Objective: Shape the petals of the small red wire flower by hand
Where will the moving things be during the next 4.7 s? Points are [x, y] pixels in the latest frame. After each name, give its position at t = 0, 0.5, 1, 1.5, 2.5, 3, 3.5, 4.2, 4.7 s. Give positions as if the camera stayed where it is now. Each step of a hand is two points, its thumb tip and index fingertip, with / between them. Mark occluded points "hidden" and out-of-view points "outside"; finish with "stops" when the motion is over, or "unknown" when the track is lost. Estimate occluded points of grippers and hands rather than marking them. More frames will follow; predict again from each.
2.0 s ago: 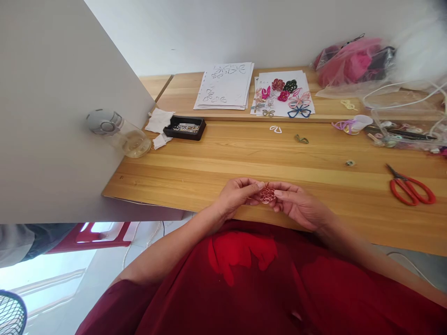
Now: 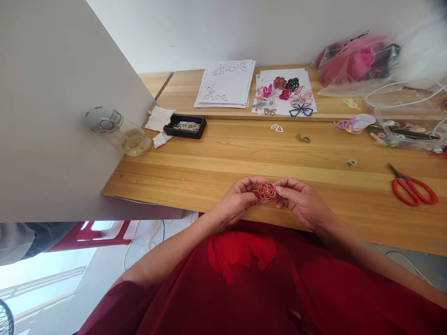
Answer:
small red wire flower: [267, 192] [269, 187] [265, 185] [268, 188] [268, 185] [268, 186] [268, 185] [271, 184] [274, 181]
left hand: [266, 199]/[266, 184] [272, 190]/[268, 187] [268, 189]/[263, 187] [273, 193]/[270, 187] [269, 188]/[266, 186] [269, 192]/[270, 187] [269, 192]/[269, 186] [273, 185]/[268, 184] [277, 182]/[270, 182]
right hand: [275, 189]/[276, 189] [274, 186]/[278, 190] [271, 192]/[273, 192] [276, 185]/[279, 190] [278, 193]/[271, 192] [278, 194]/[273, 194] [276, 193]/[272, 193] [292, 183]/[288, 182] [290, 181]/[285, 181]

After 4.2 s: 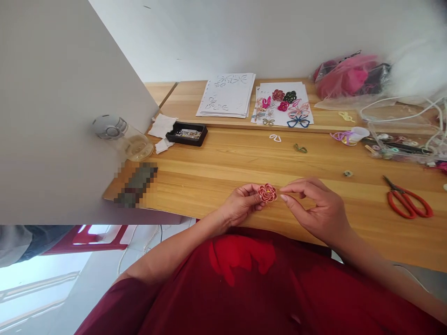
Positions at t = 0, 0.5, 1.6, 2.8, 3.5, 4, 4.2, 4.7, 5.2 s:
small red wire flower: [267, 194] [270, 191] [279, 163] [265, 159] [266, 162] [267, 164] [267, 162] [267, 163] [271, 154]
left hand: [269, 195]/[264, 194] [272, 192]/[266, 191] [281, 162]/[276, 165] [265, 158]/[265, 161] [266, 161]/[267, 163] [267, 162]/[268, 165] [266, 161]/[268, 165] [266, 161]/[267, 163] [264, 157]/[266, 153]
right hand: [287, 194]/[283, 192] [285, 191]/[281, 191] [291, 157]/[288, 159] [270, 155]/[272, 158] [270, 154]/[273, 159] [270, 149]/[274, 154] [270, 152]/[271, 157] [268, 153]/[272, 159] [277, 148]/[278, 153]

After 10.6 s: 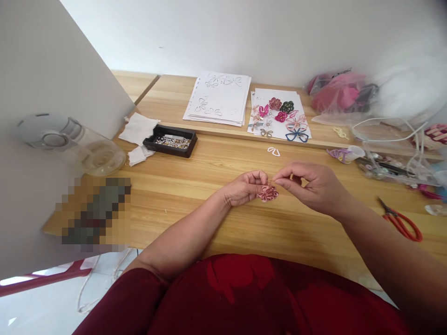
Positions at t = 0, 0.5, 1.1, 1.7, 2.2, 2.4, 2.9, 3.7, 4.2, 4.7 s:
right hand: [278, 179]/[275, 183] [267, 183]/[272, 189] [276, 178]/[272, 180] [272, 180]/[272, 185] [270, 177]/[272, 184] [278, 175]/[276, 178] [272, 180]/[271, 182] [271, 180]/[272, 185] [266, 179]/[267, 186] [280, 171]/[277, 173]

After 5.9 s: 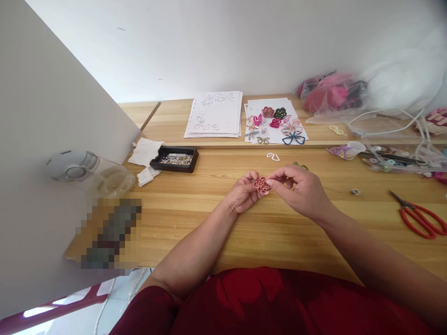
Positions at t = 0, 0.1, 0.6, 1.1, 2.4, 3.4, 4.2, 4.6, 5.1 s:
small red wire flower: [262, 185] [262, 185] [260, 182] [262, 174] [271, 181] [271, 183] stops
left hand: [266, 183]/[256, 180] [266, 184]/[256, 180] [264, 181]/[255, 175] [260, 175]/[253, 172] [273, 182]/[266, 181] stops
right hand: [270, 180]/[269, 182] [269, 180]/[269, 182] [270, 178]/[269, 178] [265, 182]/[264, 172] [284, 174]/[284, 178] [278, 180]/[278, 183] [278, 186]/[276, 181] [275, 187]/[273, 179] [274, 188]/[273, 180]

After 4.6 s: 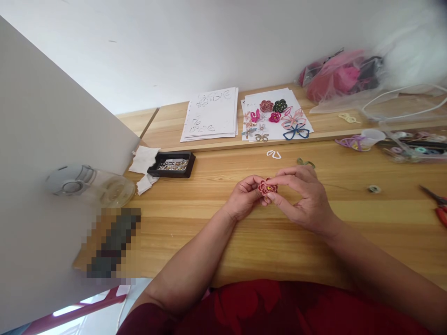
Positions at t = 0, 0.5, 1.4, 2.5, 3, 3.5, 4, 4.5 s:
right hand: [272, 191]/[269, 182] [271, 191]/[270, 184] [274, 190]/[270, 184] [278, 186]/[275, 185] [278, 184]/[281, 187] [281, 183]/[281, 183] [280, 187]/[278, 190] [280, 188]/[279, 192]

